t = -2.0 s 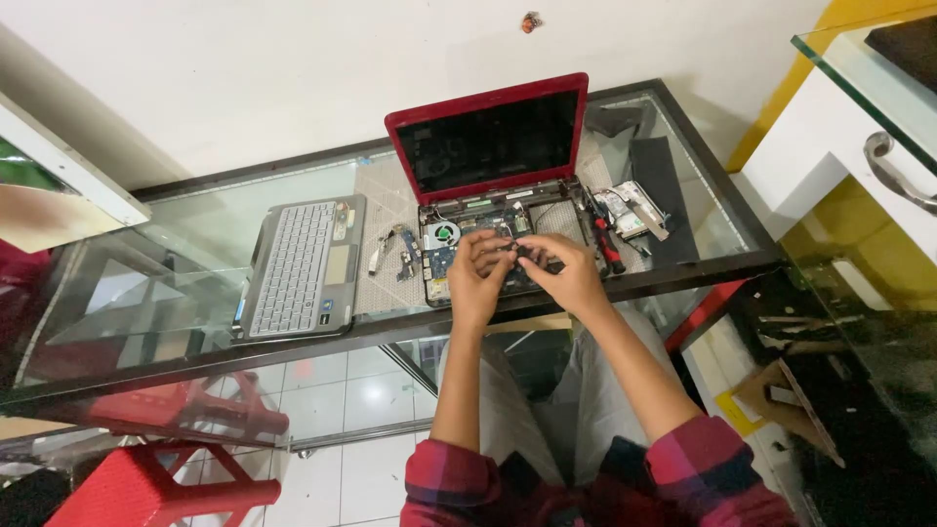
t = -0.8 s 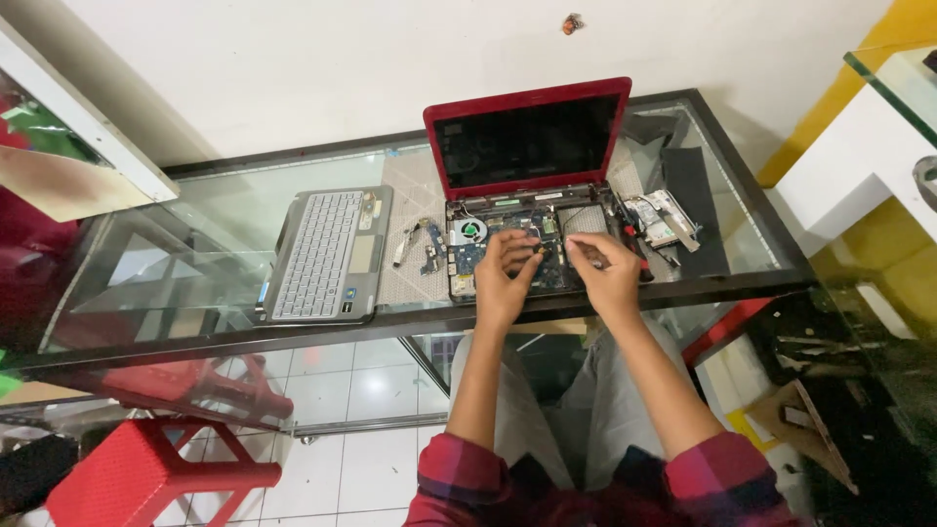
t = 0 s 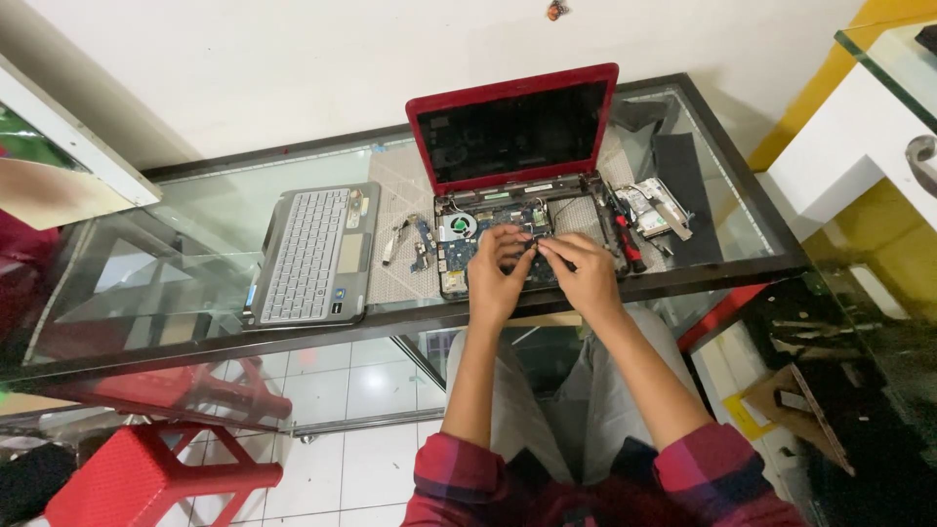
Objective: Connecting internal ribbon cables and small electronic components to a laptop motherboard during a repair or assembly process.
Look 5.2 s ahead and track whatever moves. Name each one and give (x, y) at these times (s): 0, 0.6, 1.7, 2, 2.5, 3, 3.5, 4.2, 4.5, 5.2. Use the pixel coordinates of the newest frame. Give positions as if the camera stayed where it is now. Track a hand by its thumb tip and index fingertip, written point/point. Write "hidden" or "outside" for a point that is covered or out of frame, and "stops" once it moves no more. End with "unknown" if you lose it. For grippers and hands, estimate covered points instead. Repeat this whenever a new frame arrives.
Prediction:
left hand: (531, 251)/(516, 230) (530, 251)/(515, 230) (527, 250)/(512, 231) (522, 255)/(510, 236) (523, 250)/(512, 238) (514, 245)/(494, 220) (521, 244)/(501, 226) (517, 242)/(512, 230) (514, 240)/(513, 238) (503, 238)/(505, 235)
right hand: (542, 245)/(536, 242) (544, 246)/(539, 245) (548, 238)/(546, 236) (436, 239)/(435, 241) (425, 223)/(413, 215) (528, 249)/(521, 233) (534, 247)/(524, 232) (535, 250)/(530, 237) stops

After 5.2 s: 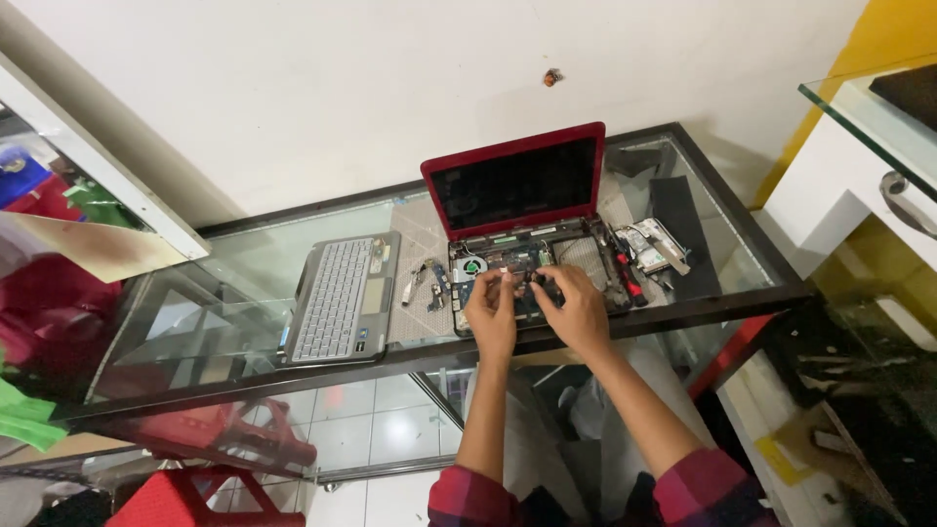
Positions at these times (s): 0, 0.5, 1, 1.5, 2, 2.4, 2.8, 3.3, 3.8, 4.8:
left hand: (507, 277)/(510, 274) (512, 278)/(507, 272) (525, 281)/(520, 279) (521, 280)/(521, 274) (528, 285)/(525, 279) (523, 282)/(523, 277) (526, 283)/(526, 277) (527, 285)/(526, 280) (456, 278)/(456, 277) (524, 283)/(527, 277)

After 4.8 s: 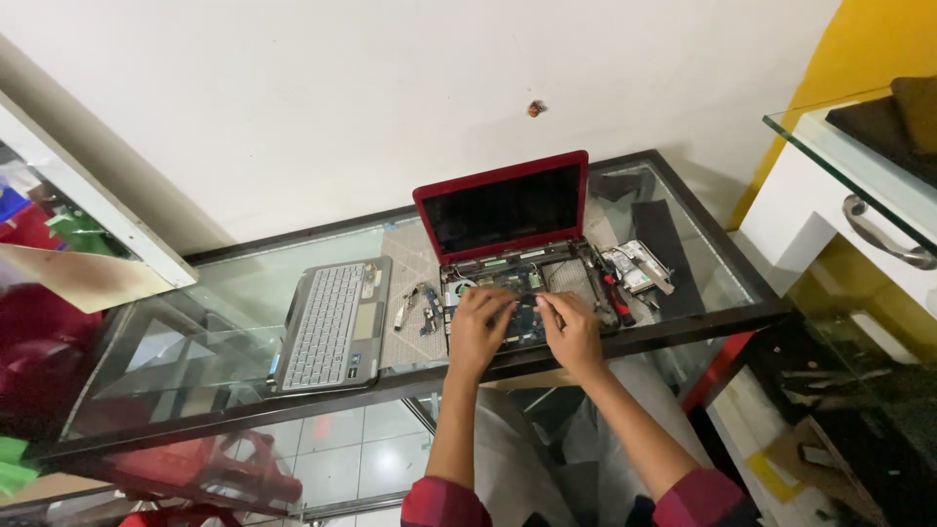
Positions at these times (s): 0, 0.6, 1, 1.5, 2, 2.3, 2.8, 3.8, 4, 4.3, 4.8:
small black tape-wrapped cable piece: (529, 300) (530, 294) (533, 299) (531, 292) (534, 291) (536, 291) (535, 294) (548, 283) (546, 284) (543, 281) (540, 288)
left hand: (515, 303)/(518, 298) (514, 282)/(512, 278) (515, 283)/(522, 278) (514, 297)/(518, 305) (529, 293)/(514, 265) (529, 294)/(522, 280) (520, 283)/(522, 294) (512, 279)/(520, 287) stops
right hand: (538, 297)/(534, 298) (529, 294)/(531, 294) (531, 305)/(536, 300) (536, 296)/(535, 278) (535, 296)/(536, 292) (538, 295)/(536, 291) (531, 295)/(530, 284) (555, 282)/(553, 283) (552, 283)/(549, 276) (551, 290)/(548, 269) (547, 292)/(540, 279)

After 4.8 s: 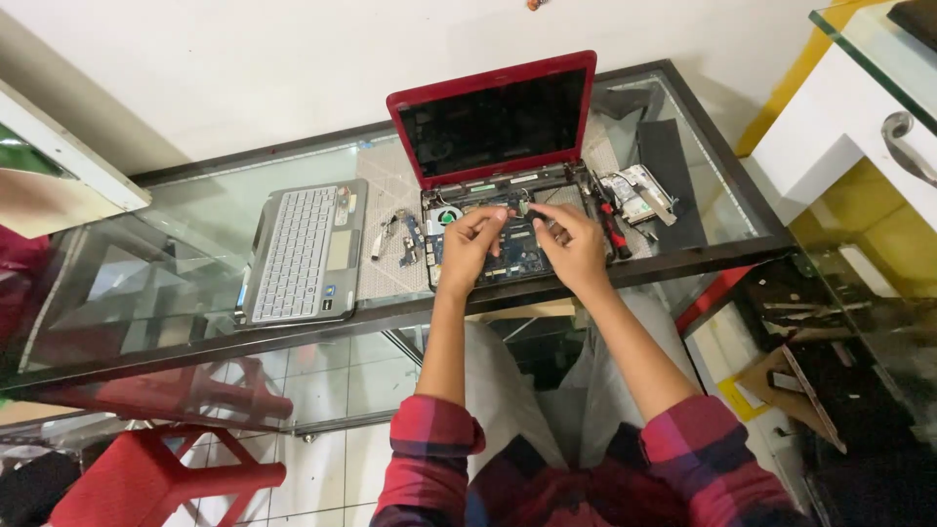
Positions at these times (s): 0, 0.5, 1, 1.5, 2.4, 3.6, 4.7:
small black tape-wrapped cable piece: (531, 217) (524, 229) (533, 220) (596, 191) (524, 236) (526, 224) (560, 209)
left hand: (503, 212)/(511, 211) (506, 214)/(513, 211) (503, 212)/(509, 204) (506, 214)/(507, 198) (492, 210)/(487, 197) (503, 213)/(506, 210) (480, 208)/(489, 208)
right hand: (538, 221)/(532, 207) (528, 230)/(520, 220) (526, 227)/(534, 213) (589, 199)/(595, 184) (515, 244)/(513, 225) (534, 226)/(522, 220) (550, 211)/(551, 201)

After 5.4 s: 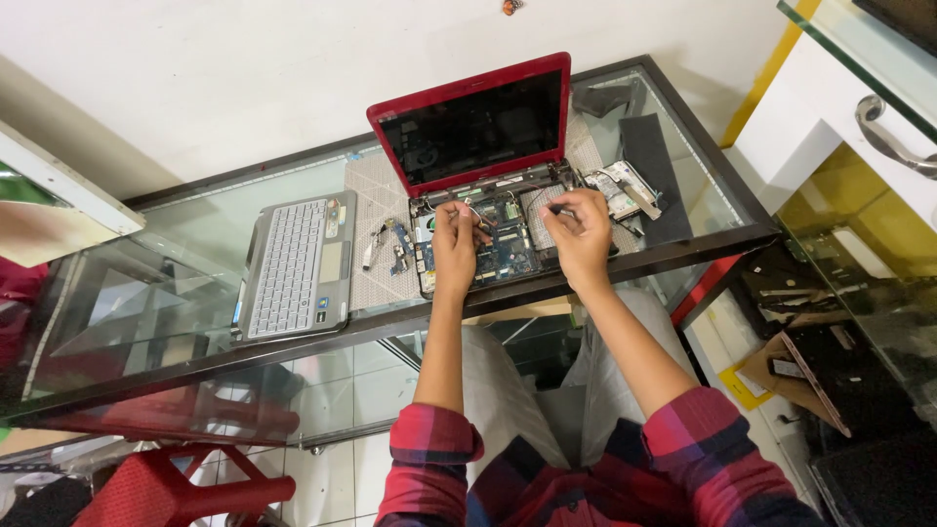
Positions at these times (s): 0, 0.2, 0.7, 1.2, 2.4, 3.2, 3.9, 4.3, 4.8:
small black tape-wrapped cable piece: (556, 209) (558, 205) (564, 213) (530, 221) (517, 227) stops
left hand: (463, 211)/(471, 209) (477, 215)/(479, 214) (507, 229)/(512, 221) (519, 241)/(524, 236) (516, 237)/(515, 226) (499, 229)/(497, 211) (507, 235)/(504, 216) (509, 233)/(501, 223) (505, 227)/(503, 219)
right hand: (542, 212)/(555, 203) (546, 212)/(551, 191) (550, 212)/(554, 207) (541, 208)/(527, 208) (522, 235)/(518, 217) stops

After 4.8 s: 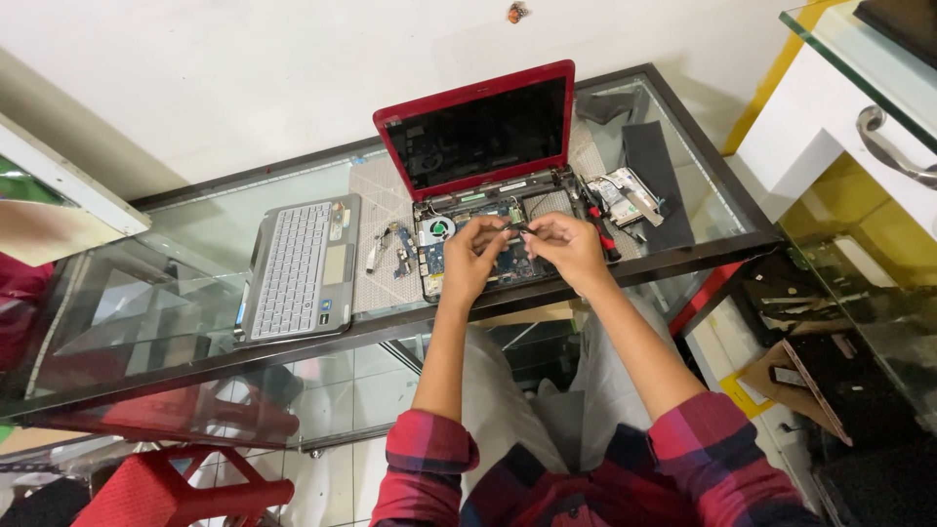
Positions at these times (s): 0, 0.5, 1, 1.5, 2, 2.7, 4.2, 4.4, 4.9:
right hand: (524, 241)/(526, 225) (521, 242)/(527, 225) (526, 235)/(526, 219) (531, 231)/(526, 214) (531, 241)/(522, 227) (535, 236)/(525, 220) (539, 218)/(528, 227) (531, 226)/(527, 219) (522, 237)/(520, 205)

